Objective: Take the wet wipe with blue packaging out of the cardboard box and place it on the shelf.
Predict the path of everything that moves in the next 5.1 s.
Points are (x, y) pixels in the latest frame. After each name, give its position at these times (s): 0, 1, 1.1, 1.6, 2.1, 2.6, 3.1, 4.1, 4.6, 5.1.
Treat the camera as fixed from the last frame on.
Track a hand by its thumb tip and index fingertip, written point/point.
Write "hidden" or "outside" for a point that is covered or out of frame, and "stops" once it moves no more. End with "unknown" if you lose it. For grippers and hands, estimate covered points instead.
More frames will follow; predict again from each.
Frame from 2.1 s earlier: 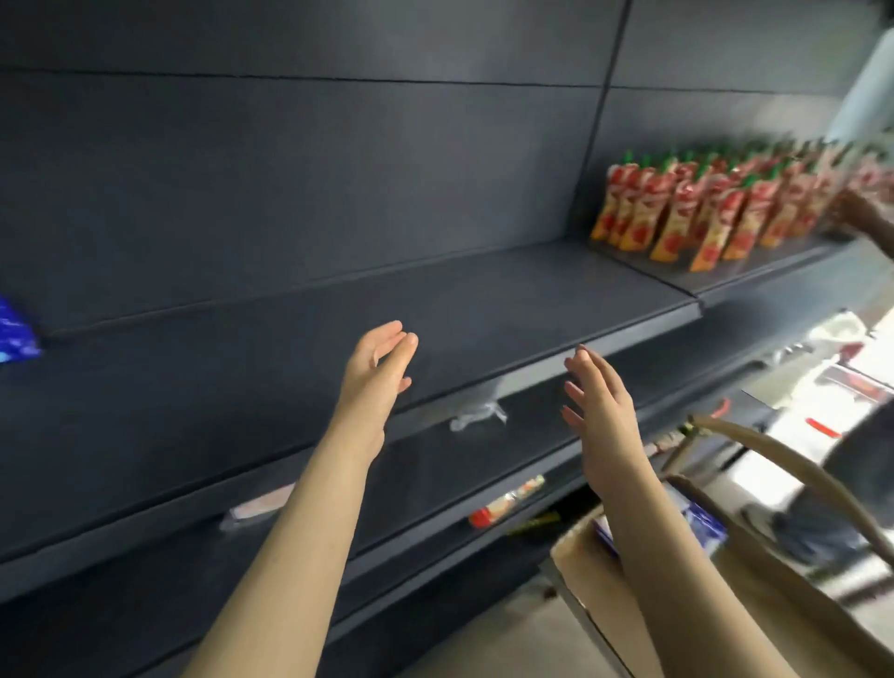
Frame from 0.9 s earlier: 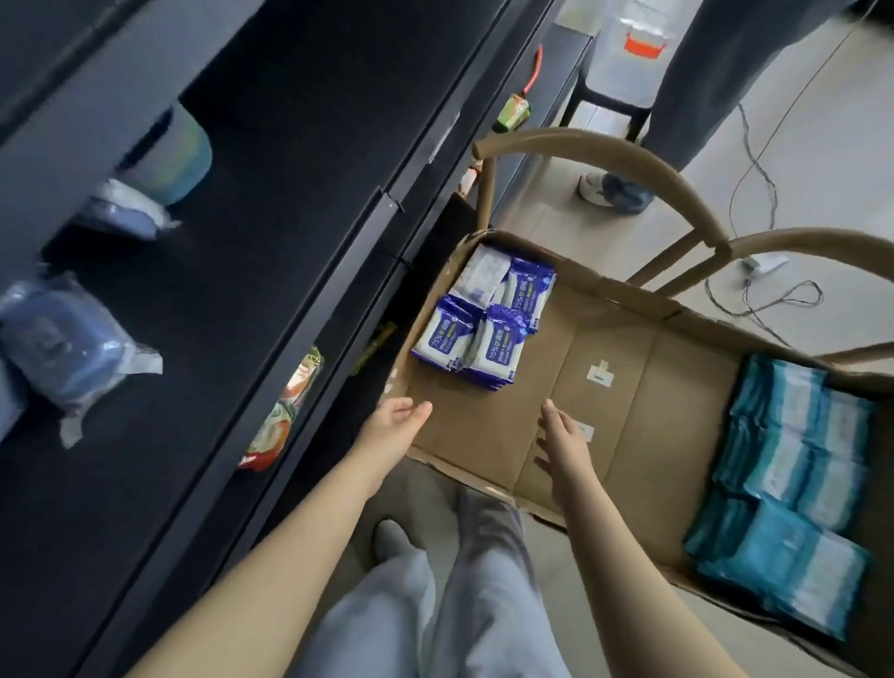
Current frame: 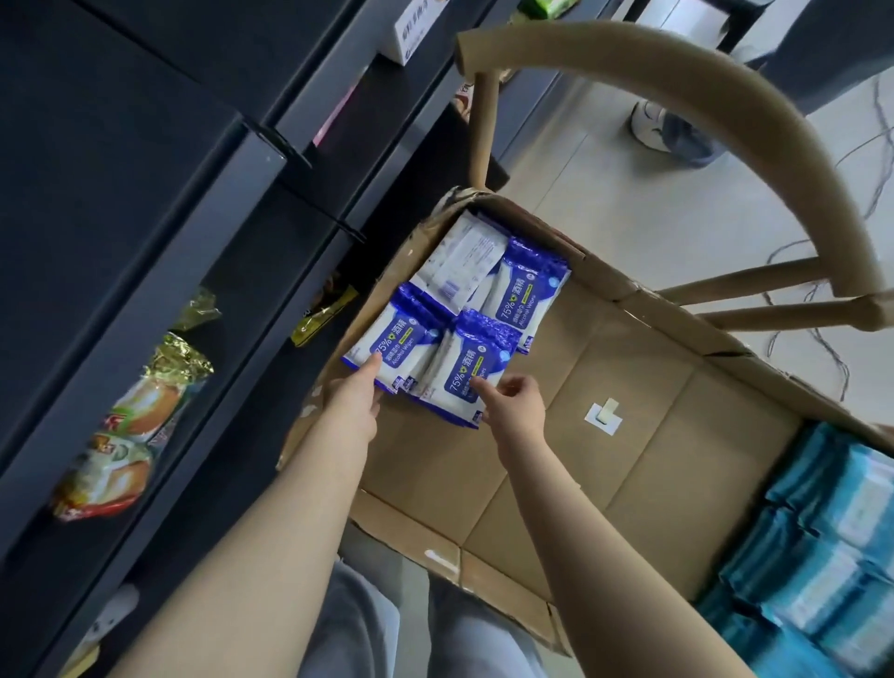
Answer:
blue and white wet wipe pack: (395, 340) outside outside hidden hidden hidden hidden hidden hidden hidden
blue and white wet wipe pack: (467, 368) outside outside hidden hidden hidden hidden hidden hidden hidden
left hand: (379, 354)/(369, 372) outside outside unknown
right hand: (474, 376)/(495, 382) outside outside unknown

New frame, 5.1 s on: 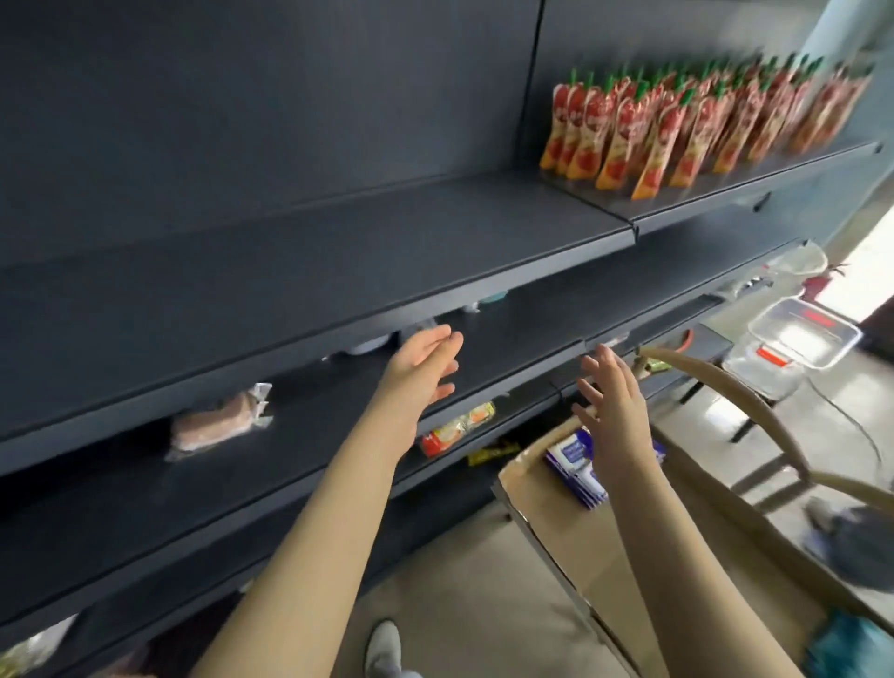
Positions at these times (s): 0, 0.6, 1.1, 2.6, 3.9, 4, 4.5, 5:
blue and white wet wipe pack: (570, 454) (570, 454) (570, 454) (576, 453) (246, 414) (197, 391) outside outside
blue and white wet wipe pack: (592, 484) (592, 484) (592, 484) (598, 490) (391, 357) (352, 334) (200, 285) (48, 303)
left hand: (456, 335)/(454, 329) (514, 426)/(513, 432) (572, 444)/(568, 454) (570, 445)/(562, 450) (169, 403)/(190, 395) (111, 383)/(137, 373) outside outside
right hand: (604, 353)/(599, 348) (642, 466)/(635, 473) (670, 478)/(660, 491) (614, 479)/(621, 485) (395, 371)/(380, 357) (355, 332)/(341, 331) (182, 274)/(181, 269) (5, 292)/(18, 283)

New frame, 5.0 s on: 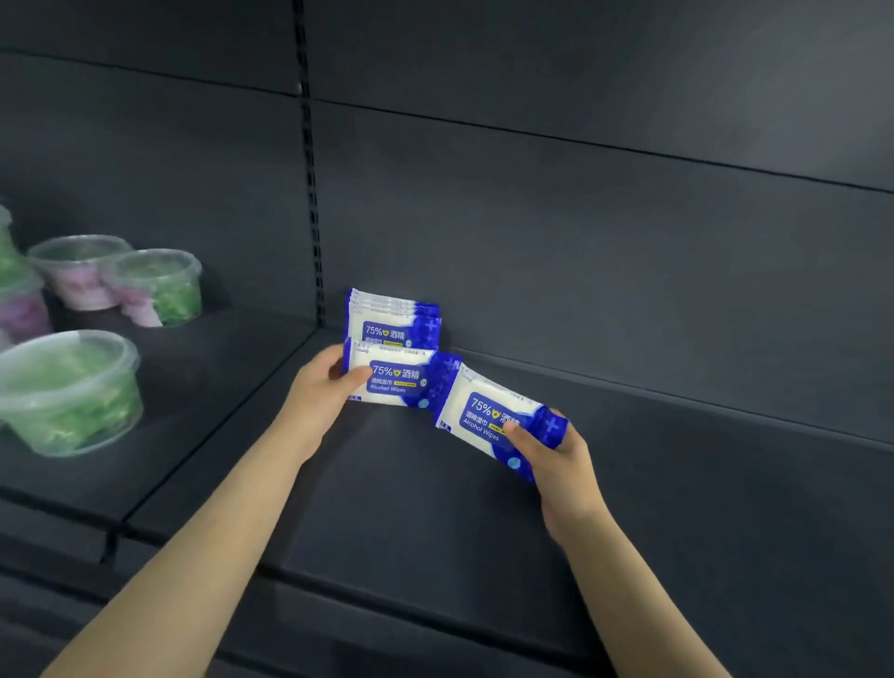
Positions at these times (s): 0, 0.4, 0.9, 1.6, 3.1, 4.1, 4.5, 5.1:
blue and white wet wipe pack: (400, 376) (387, 338) (389, 320) hidden hidden hidden hidden hidden
blue and white wet wipe pack: (500, 421) (431, 372) (393, 352) (392, 348) hidden hidden hidden hidden
left hand: (366, 369)/(365, 352) (343, 331)/(345, 315) (358, 340)/(350, 311) (354, 351)/(337, 316) outside outside outside outside
right hand: (505, 423)/(514, 415) (433, 369)/(440, 359) (394, 347)/(424, 330) (407, 367)/(434, 340) outside outside outside outside

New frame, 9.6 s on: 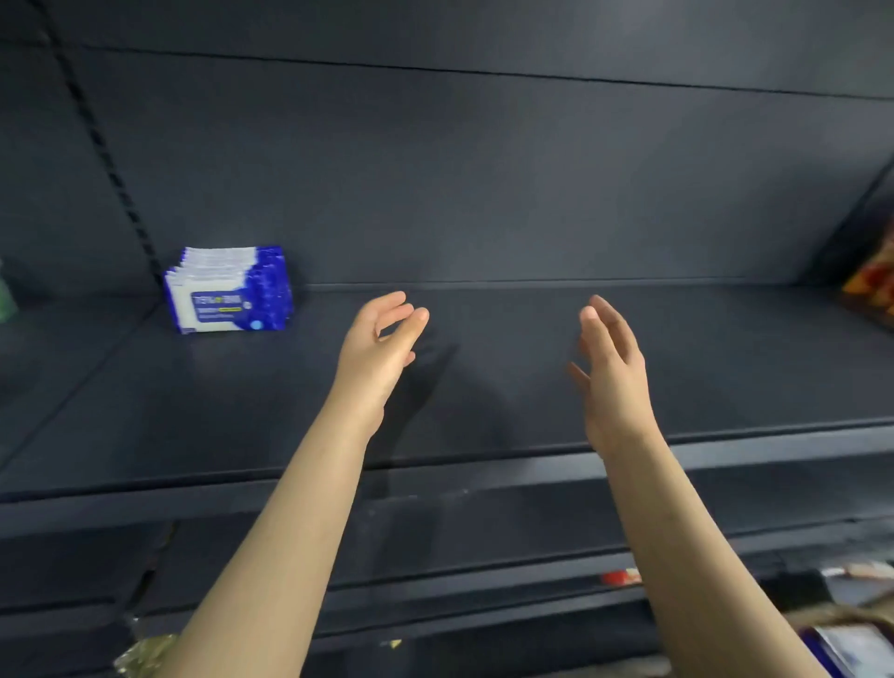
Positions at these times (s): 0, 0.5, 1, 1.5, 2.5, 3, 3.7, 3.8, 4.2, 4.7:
blue and white wet wipe pack: hidden (799, 671) (799, 671) (799, 671) (804, 666) (787, 672) (738, 644) (720, 645) (647, 551) (438, 452)
blue and white wet wipe pack: hidden outside outside outside outside outside (858, 673) (840, 660) (766, 509) (575, 381)
left hand: (420, 310)/(407, 293) (861, 466)/(828, 438) outside (887, 652)/(865, 649) (803, 656)/(786, 664) (786, 659)/(774, 658) (709, 619)/(707, 615) (684, 620)/(687, 615) (616, 542)/(592, 518) (374, 465)/(386, 451)
right hand: (585, 312)/(591, 296) outside outside outside outside outside outside/(850, 672) outside/(838, 654) (826, 536)/(795, 516) (612, 387)/(598, 375)

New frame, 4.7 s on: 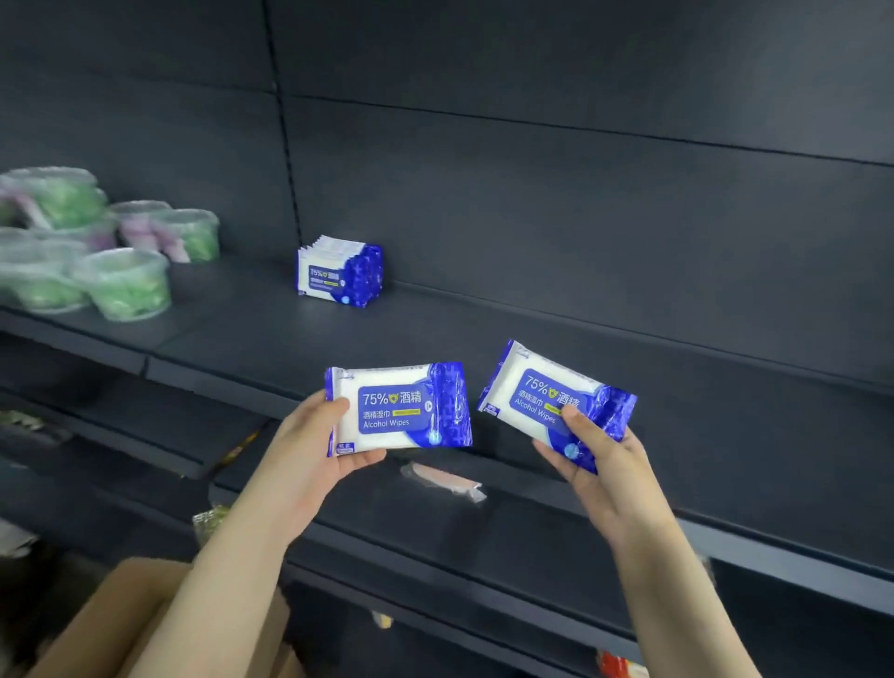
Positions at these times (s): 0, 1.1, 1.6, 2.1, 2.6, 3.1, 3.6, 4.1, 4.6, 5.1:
blue and white wet wipe pack: (398, 408) (309, 270) hidden hidden hidden hidden hidden hidden hidden hidden
blue and white wet wipe pack: (556, 404) (352, 300) (339, 298) (340, 298) (342, 287) (342, 287) hidden hidden hidden hidden
left hand: (345, 397)/(358, 391) (286, 262)/(290, 256) (299, 280)/(293, 260) (298, 277)/(289, 256) (361, 263)/(360, 247) (690, 484)/(687, 463) outside outside outside outside
right hand: (565, 408)/(560, 396) (337, 287)/(350, 278) (333, 299)/(355, 286) (337, 292)/(363, 283) (489, 282)/(504, 274) outside outside outside outside outside

